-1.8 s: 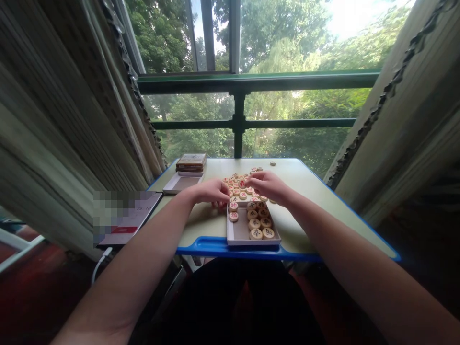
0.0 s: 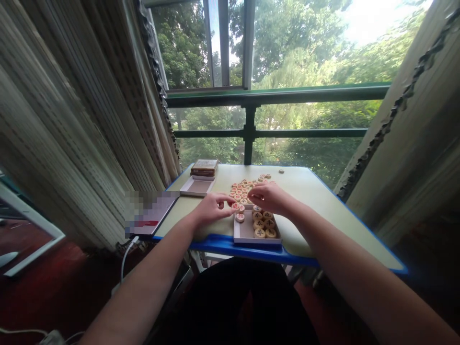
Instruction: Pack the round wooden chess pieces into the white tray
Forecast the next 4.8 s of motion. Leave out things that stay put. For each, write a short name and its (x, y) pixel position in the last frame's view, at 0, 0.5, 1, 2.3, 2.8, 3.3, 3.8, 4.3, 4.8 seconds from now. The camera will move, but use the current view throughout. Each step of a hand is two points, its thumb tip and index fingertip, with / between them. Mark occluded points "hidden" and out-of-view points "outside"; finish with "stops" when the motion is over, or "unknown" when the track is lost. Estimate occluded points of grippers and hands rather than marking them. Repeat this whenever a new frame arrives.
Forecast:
round wooden chess piece with red character: (236, 206) (240, 213) hidden hidden hidden hidden hidden hidden (240, 217)
left hand: (237, 211)/(237, 205) (242, 217)/(241, 210) (239, 214)/(240, 208) (231, 207)/(236, 207) (231, 203)/(235, 203) (234, 203)/(234, 202) (236, 214)/(235, 201) (234, 213)/(235, 203) (239, 223)/(239, 212)
right hand: (250, 196)/(249, 201) (248, 211)/(245, 212) (244, 214)/(241, 216) (251, 209)/(248, 213) (248, 201)/(246, 201) (238, 207)/(237, 200) (231, 208)/(235, 203) (237, 213)/(236, 206) (239, 222)/(242, 215)

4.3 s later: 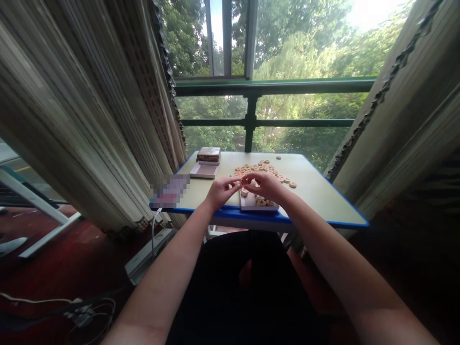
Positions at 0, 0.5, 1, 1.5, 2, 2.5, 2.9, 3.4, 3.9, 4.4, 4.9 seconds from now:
round wooden chess piece with red character: hidden (246, 191) (244, 196) (245, 196) (246, 195) (247, 199) stops
left hand: (242, 188)/(242, 181) (246, 195)/(245, 188) (245, 199)/(243, 195) (246, 199)/(245, 196) (246, 198)/(244, 195) (243, 192)/(241, 193) (240, 193)/(240, 196) (237, 194)/(240, 196) stops
right hand: (244, 187)/(243, 183) (246, 195)/(248, 190) (270, 168)/(269, 172) (262, 181)/(263, 184) (249, 200)/(247, 196) (250, 201)/(251, 199) (248, 201)/(250, 201) (248, 201)/(252, 202) (249, 200)/(252, 201) (253, 194)/(252, 195) (251, 189)/(251, 191)

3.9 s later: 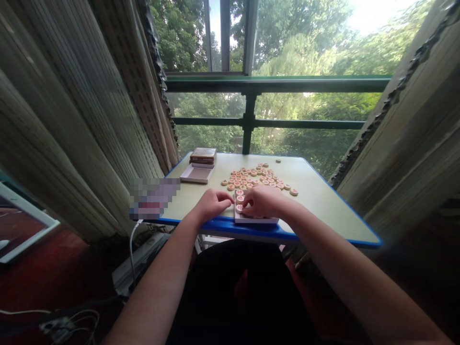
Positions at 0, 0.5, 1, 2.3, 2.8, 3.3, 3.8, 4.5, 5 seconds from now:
left hand: (230, 203)/(235, 205) (229, 202)/(234, 204) (229, 202)/(234, 204) (238, 164)/(240, 167) (237, 181)/(239, 182) (238, 178)/(243, 180) (239, 178)/(238, 178) (234, 174)/(235, 176) (239, 180)/(241, 182)
right hand: (244, 210)/(247, 210) (248, 203)/(248, 203) (246, 197)/(247, 198) (261, 174)/(256, 175) (261, 180)/(258, 182) (261, 180)/(259, 182) (261, 184)/(257, 184) (264, 222)/(244, 185) (264, 220)/(245, 185)

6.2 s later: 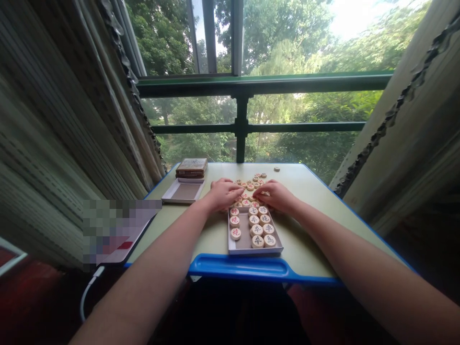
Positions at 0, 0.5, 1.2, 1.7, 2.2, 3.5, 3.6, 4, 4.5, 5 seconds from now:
left hand: (242, 190)/(245, 192) (237, 182)/(240, 193) (242, 187)/(244, 198) (243, 187)/(244, 196) (239, 186)/(243, 193) (236, 193)/(238, 197) (237, 192)/(239, 197) (240, 191)/(241, 197) (242, 190)/(238, 199) (237, 185)/(235, 196)
right hand: (255, 194)/(252, 195) (258, 195)/(254, 197) (259, 197)/(256, 198) (263, 190)/(254, 192) (268, 187)/(261, 189) (261, 195)/(258, 193) (261, 194)/(257, 194) (258, 194)/(255, 191) (258, 194)/(257, 194) (262, 202)/(260, 200)

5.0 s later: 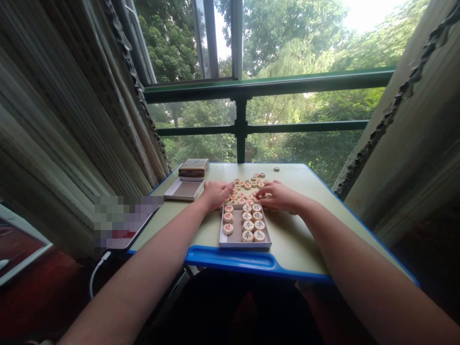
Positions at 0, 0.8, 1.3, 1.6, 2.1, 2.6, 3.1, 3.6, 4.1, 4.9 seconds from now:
left hand: (233, 183)/(232, 195) (243, 192)/(243, 189) (240, 191)/(238, 188) (239, 189)/(240, 197) (237, 186)/(240, 198) (238, 187)/(240, 196) (238, 187)/(240, 195) (232, 189)/(233, 193) (221, 190)/(225, 190) (224, 189)/(229, 190)
right hand: (257, 201)/(256, 199) (249, 194)/(241, 189) (250, 189)/(248, 186) (256, 194)/(255, 194) (248, 196)/(248, 203) (249, 199)/(250, 202) (250, 200)/(249, 203) (258, 191)/(254, 191) (263, 192)/(260, 192) (257, 192)/(256, 194)

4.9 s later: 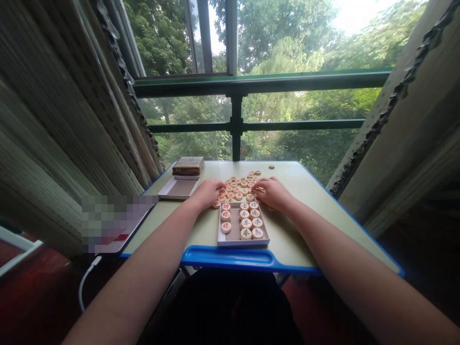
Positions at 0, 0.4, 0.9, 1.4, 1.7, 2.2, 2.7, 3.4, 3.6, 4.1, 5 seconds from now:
round wooden chess piece: hidden hidden hidden hidden hidden hidden hidden (241, 196) (240, 197) (240, 194) (237, 185)
left hand: (221, 187)/(226, 188) (222, 187)/(227, 189) (224, 181)/(227, 185) (220, 179)/(226, 179) (217, 180)/(225, 179) (226, 177)/(225, 172) (225, 176)/(225, 171) (220, 177)/(223, 175) (220, 178)/(224, 176) (218, 180)/(224, 179) (222, 182)/(226, 182)
right hand: (254, 189)/(253, 191) (255, 186)/(251, 186) (263, 181)/(260, 181) (253, 168)/(250, 166) (253, 172)/(250, 172) (226, 170)/(226, 167) (225, 172)/(223, 171) (242, 196)/(240, 193) (240, 205)/(248, 197) (243, 195)/(248, 192) (243, 188)/(237, 186)

